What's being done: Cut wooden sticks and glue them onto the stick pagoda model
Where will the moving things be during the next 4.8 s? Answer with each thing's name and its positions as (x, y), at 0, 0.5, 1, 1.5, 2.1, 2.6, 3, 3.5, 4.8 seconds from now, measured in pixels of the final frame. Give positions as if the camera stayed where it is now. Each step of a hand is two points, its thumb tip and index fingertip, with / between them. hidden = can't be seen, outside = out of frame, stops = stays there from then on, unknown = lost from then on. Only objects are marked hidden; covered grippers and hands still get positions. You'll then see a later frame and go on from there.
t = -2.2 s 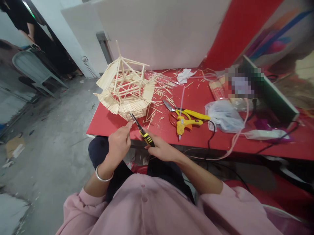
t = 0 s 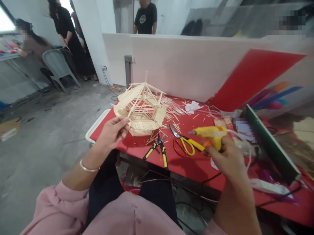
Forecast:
yellow hot glue gun: (212, 134) (171, 84) (162, 81) (158, 83) (160, 82) (161, 84) (161, 84) (158, 84) (162, 83)
thin wooden stick: (130, 113) (135, 104) (135, 101) (134, 101) (135, 100) (137, 104) stops
left hand: (131, 119)/(128, 123) (132, 108)/(129, 110) (133, 106)/(130, 108) (132, 104)/(130, 105) (131, 106)/(130, 106) (131, 106)/(131, 106) (131, 106)/(130, 107) (130, 107)/(130, 107) (131, 105)/(131, 104)
right hand: (204, 145)/(211, 146) (161, 99)/(174, 91) (157, 93)/(170, 84) (155, 94)/(167, 84) (159, 93)/(171, 83) (160, 95)/(171, 85) (160, 94)/(171, 85) (159, 94)/(169, 85) (162, 94)/(171, 84)

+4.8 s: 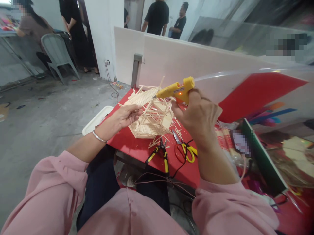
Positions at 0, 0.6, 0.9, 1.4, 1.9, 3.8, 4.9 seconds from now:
yellow hot glue gun: (179, 90) (176, 91) (176, 92) (209, 128) (188, 155) (198, 168) (203, 170)
scissors with red and yellow handles: (183, 145) (183, 145) (183, 145) (183, 145) (183, 145) (183, 145) (162, 172)
thin wooden stick: (146, 106) (146, 106) (146, 106) (134, 119) (157, 155) (170, 156) (156, 155)
left hand: (139, 107)/(140, 106) (140, 107)/(141, 105) (140, 107)/(140, 106) (133, 126)/(133, 127) (158, 161)/(155, 162) (172, 160)/(169, 162) (162, 159)/(160, 155)
right hand: (175, 101)/(186, 92) (174, 101)/(183, 94) (173, 102)/(184, 95) (194, 138)/(209, 134) (195, 161)/(191, 155) (203, 166)/(199, 156) (157, 176)/(164, 162)

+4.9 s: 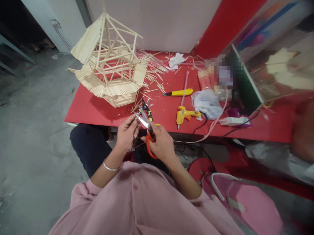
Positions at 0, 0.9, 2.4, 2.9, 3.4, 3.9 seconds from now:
scissors with red and yellow handles: (149, 131) (143, 134) (143, 134) (143, 134) (151, 136) (155, 139)
thin wooden stick: (136, 117) (136, 123) (137, 123) (137, 123) (138, 125) (140, 125)
left hand: (141, 119)/(140, 116) (140, 127)/(142, 125) (140, 129)/(141, 124) (140, 129)/(141, 123) (140, 128)/(140, 131) (139, 125)/(138, 132)
right hand: (144, 136)/(149, 122) (144, 138)/(143, 127) (141, 141)/(140, 129) (143, 141)/(138, 131) (152, 142)/(147, 130) (154, 142)/(146, 130)

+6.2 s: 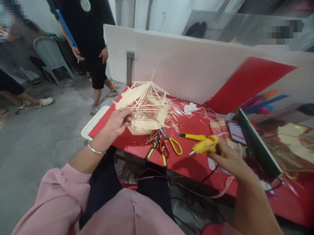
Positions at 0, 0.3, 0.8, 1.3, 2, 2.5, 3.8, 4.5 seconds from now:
yellow hot glue gun: (207, 146) (193, 97) (167, 80) (164, 79) (165, 80) (163, 81) (157, 86) (169, 81)
right hand: (206, 149)/(210, 146) (197, 114)/(199, 115) (162, 93)/(174, 83) (165, 91)/(172, 79) (168, 91)/(174, 81) (167, 91)/(172, 82) (164, 97)/(164, 87) (173, 92)/(178, 82)

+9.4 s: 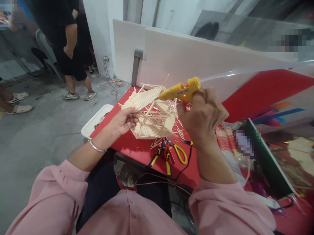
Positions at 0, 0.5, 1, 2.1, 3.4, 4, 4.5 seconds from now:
yellow hot glue gun: (184, 90) (184, 89) (185, 88) (196, 168) stops
thin wooden stick: hidden hidden hidden hidden (186, 127) (163, 124) (151, 111)
left hand: (138, 111)/(138, 112) (136, 110)/(136, 112) (134, 108)/(136, 112) (167, 154)/(169, 155) (183, 149)/(182, 149) (161, 133)/(155, 136) (148, 119)/(144, 123)
right hand: (183, 102)/(189, 89) (182, 100)/(189, 90) (182, 100)/(191, 90) (203, 170)/(196, 163) (185, 132)/(182, 133) (159, 128)/(160, 131) (157, 107)/(155, 105)

